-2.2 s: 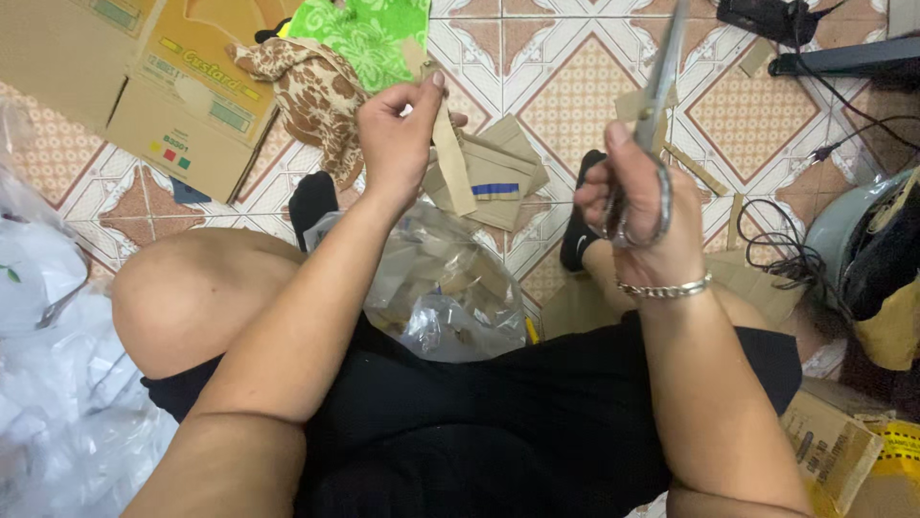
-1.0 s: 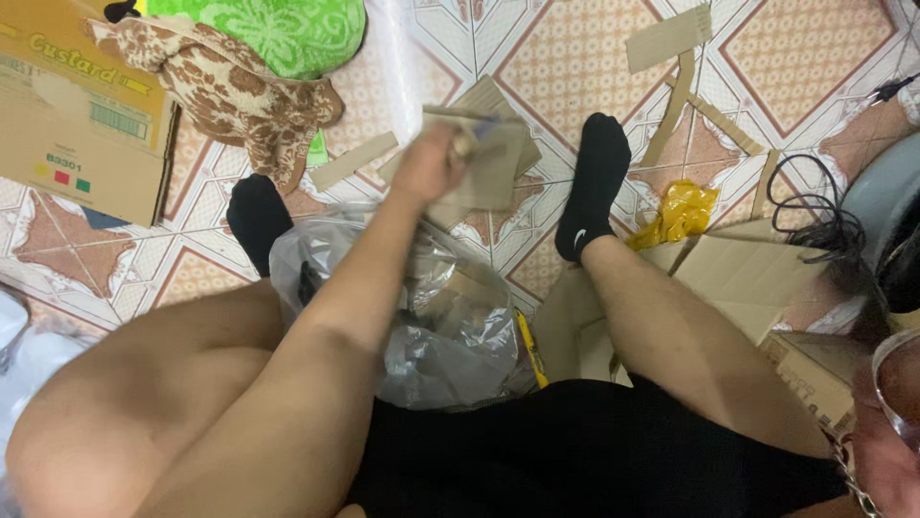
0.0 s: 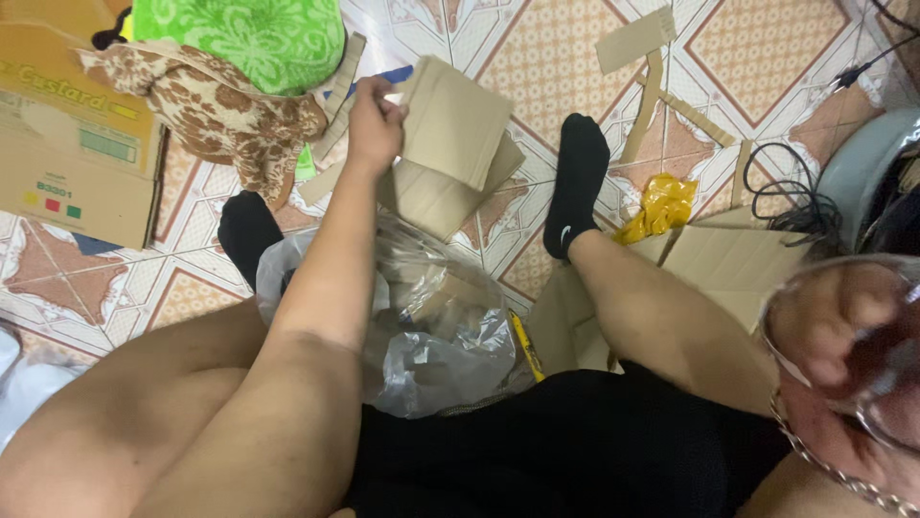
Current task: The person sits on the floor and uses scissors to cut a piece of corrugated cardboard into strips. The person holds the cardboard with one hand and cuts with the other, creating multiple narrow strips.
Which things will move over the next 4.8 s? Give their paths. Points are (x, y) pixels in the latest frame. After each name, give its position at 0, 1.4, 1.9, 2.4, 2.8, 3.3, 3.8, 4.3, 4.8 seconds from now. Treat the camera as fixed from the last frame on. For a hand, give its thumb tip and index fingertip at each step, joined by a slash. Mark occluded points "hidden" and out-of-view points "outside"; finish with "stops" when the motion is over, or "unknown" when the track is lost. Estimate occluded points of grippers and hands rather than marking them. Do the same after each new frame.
metal scissors: (848, 345) (646, 212) (512, 268) (518, 260) (497, 269) (517, 277) (507, 284) (487, 276) (503, 262)
square corrugated cardboard piece: (453, 122) outside outside outside outside outside (324, 34) (284, 48) outside
left hand: (399, 102)/(389, 85) (271, 297)/(223, 184) (36, 363)/outside (141, 406)/(26, 252) (141, 379)/(54, 233) (240, 340)/(104, 209) (252, 387)/(79, 302) (273, 333)/(153, 207) (215, 362)/(300, 254)
right hand: (916, 288)/(821, 314) (542, 221)/(551, 227) (485, 304)/(470, 293) (490, 299)/(485, 307) (473, 308)/(486, 342) (509, 313)/(471, 323) (530, 302)/(477, 343) (480, 306)/(442, 317) (481, 309)/(460, 322)

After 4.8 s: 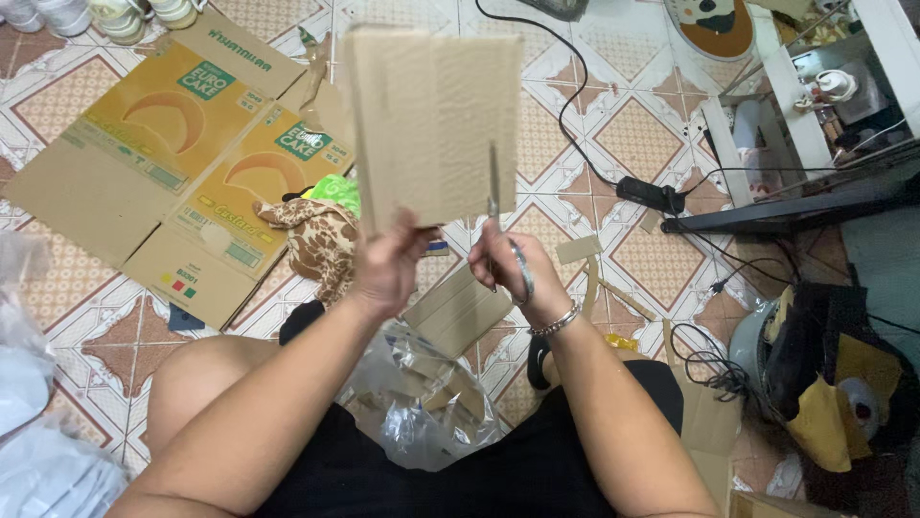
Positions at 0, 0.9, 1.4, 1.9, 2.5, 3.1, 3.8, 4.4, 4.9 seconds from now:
metal scissors: (494, 213) (477, 236) hidden hidden (446, 259) (472, 234) (465, 233) (472, 234) (445, 251)
square corrugated cardboard piece: (434, 127) (391, 105) (419, 137) (385, 132) (327, 124) (418, 172) (404, 173) (400, 174) (387, 167)
left hand: (409, 202)/(427, 199) (406, 172)/(408, 182) (433, 227)/(434, 211) (424, 197)/(425, 193) (365, 179)/(375, 190) (434, 235)/(439, 246) (428, 233)/(430, 243) (394, 216)/(379, 197) (391, 212)/(373, 191)
right hand: (487, 224)/(473, 263) (490, 235)/(459, 281) (468, 266)/(459, 281) (437, 269)/(447, 254) (437, 262)/(429, 299) (477, 237)/(444, 274) (451, 244)/(453, 285) (463, 250)/(469, 290) (441, 267)/(440, 299)

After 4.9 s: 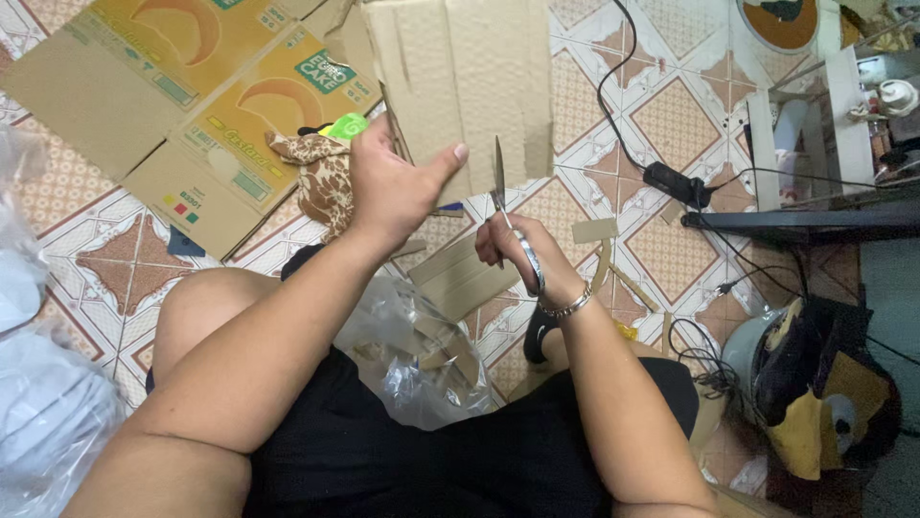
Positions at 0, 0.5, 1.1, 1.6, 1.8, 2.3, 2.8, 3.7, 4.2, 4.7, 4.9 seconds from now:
metal scissors: (500, 201) (496, 199) (499, 208) (503, 217) (496, 203) (486, 213) (500, 212) (503, 221) (502, 201) (500, 195) (505, 190)
square corrugated cardboard piece: (463, 94) (453, 90) (496, 99) (457, 102) (460, 94) (444, 72) (440, 87) (448, 92) (481, 129) stops
left hand: (458, 147)/(441, 118) (457, 148)/(440, 118) (462, 167)/(457, 130) (461, 163)/(445, 122) (455, 152)/(437, 113) (435, 132)/(414, 97) (448, 153)/(424, 110) (449, 156)/(422, 112) (483, 199)/(463, 153) (474, 183)/(458, 145) (455, 161)/(451, 144)
right hand: (496, 217)/(484, 251) (482, 219)/(487, 263) (519, 198)/(482, 258) (521, 211)/(486, 262) (491, 219)/(491, 268) (468, 231)/(482, 273) (506, 217)/(487, 272) (517, 221)/(495, 275) (513, 199)/(475, 251) (489, 210)/(486, 257) (490, 205)/(490, 253)

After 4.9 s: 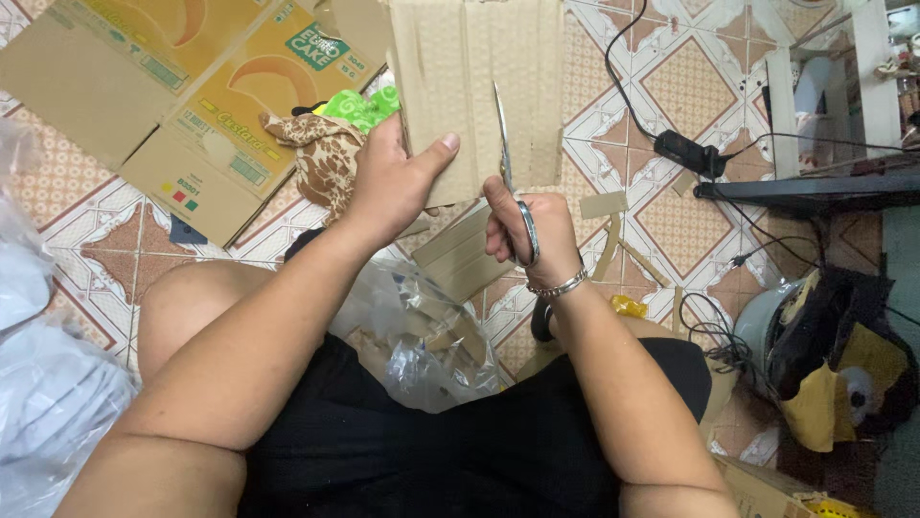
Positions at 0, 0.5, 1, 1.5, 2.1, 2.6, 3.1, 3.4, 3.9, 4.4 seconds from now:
metal scissors: (506, 165) (475, 205) (472, 187) (479, 184) (486, 181) (495, 174) (483, 185) (474, 199) (465, 188) (473, 184)
square corrugated cardboard piece: (479, 95) (421, 48) (452, 69) (489, 86) (493, 96) (506, 108) (454, 63) (395, 40) (469, 65) (471, 61)
left hand: (452, 137)/(447, 119) (400, 87)/(387, 69) (430, 114)/(416, 88) (456, 141)/(451, 110) (465, 146)/(464, 116) (468, 153)/(464, 134) (405, 92)/(402, 83) (353, 60)/(340, 58) (418, 95)/(402, 95) (417, 92)/(415, 112)
right hand: (491, 182)/(493, 233) (466, 226)/(468, 259) (462, 205)/(470, 251) (490, 189)/(465, 245) (477, 196)/(471, 249) (476, 194)/(476, 243) (475, 199)/(477, 241) (465, 212)/(473, 253) (459, 204)/(465, 250) (457, 205)/(473, 255)

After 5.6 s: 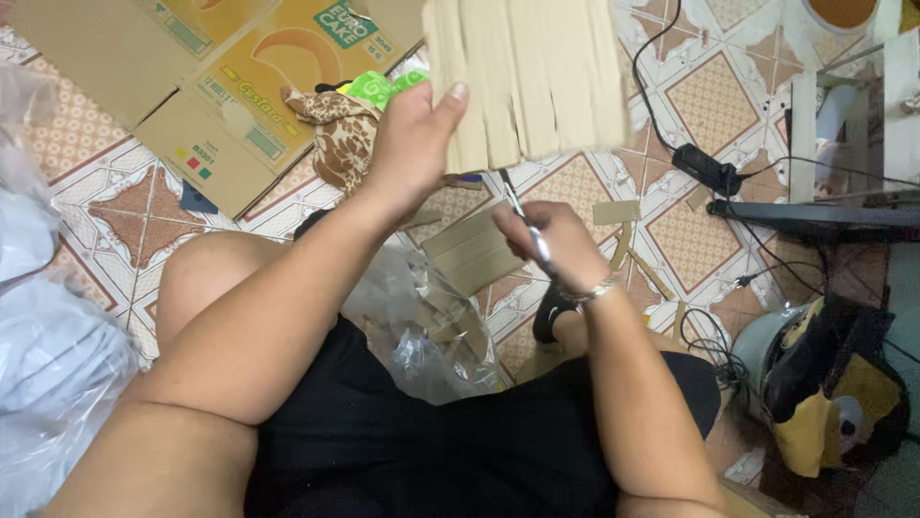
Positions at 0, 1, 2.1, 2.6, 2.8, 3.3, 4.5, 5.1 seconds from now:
metal scissors: (512, 194) (518, 196) (516, 184) (562, 237) (605, 229) (616, 144) (513, 176) (512, 163)
square corrugated cardboard piece: (525, 69) (542, 90) (568, 111) (545, 145) (566, 140) (452, 5) (462, 41) (466, 44)
left hand: (458, 77)/(467, 104) (459, 104)/(476, 131) (500, 138)/(489, 156) (486, 143)/(487, 121) (503, 131)/(496, 113) (473, 77)/(447, 59) (495, 109)/(489, 133) (498, 112)/(490, 104)
right hand: (498, 216)/(519, 249) (513, 217)/(524, 262) (495, 200)/(492, 240) (548, 271)/(569, 261) (601, 267)/(607, 250) (599, 166)/(578, 184) (495, 191)/(489, 236) (491, 184)/(495, 230)

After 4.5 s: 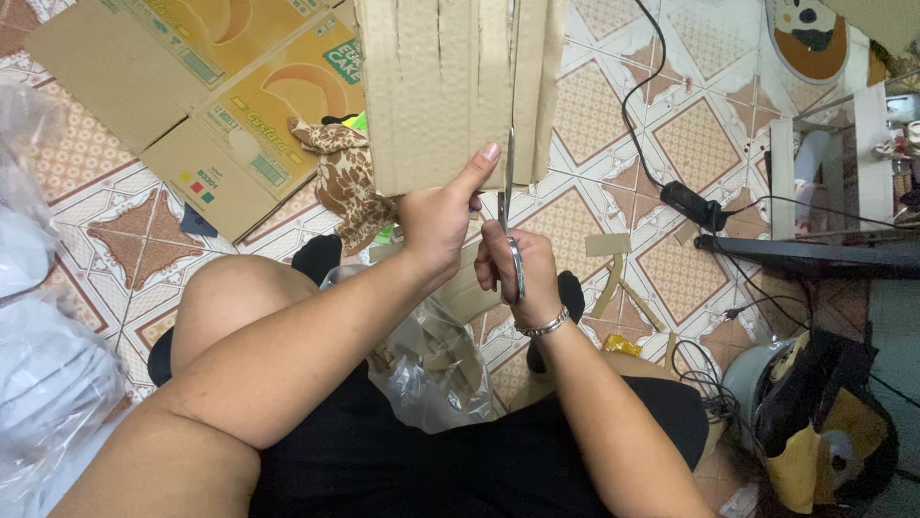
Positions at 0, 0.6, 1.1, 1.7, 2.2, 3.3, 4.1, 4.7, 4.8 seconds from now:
metal scissors: (506, 209) (505, 196) (502, 213) (519, 218) (513, 219) (522, 201) (524, 182) stops
square corrugated cardboard piece: (460, 86) (463, 89) (462, 78) (482, 88) (467, 93) (496, 107) (498, 118) (487, 114) (489, 113)
left hand: (490, 148)/(484, 169) (492, 150)/(485, 143) (474, 130)/(463, 137) (491, 148)/(481, 143) (486, 158)/(474, 156) (505, 172)/(495, 178) (507, 188)/(505, 205) (493, 177)/(481, 173) (491, 176)/(479, 172)
right hand: (489, 222)/(483, 264) (485, 216)/(489, 259) (510, 214)/(491, 265) (539, 215)/(500, 268) (523, 217)/(491, 271) (541, 204)/(488, 245) (507, 202)/(484, 244) (512, 209)/(501, 254) (524, 210)/(500, 254)

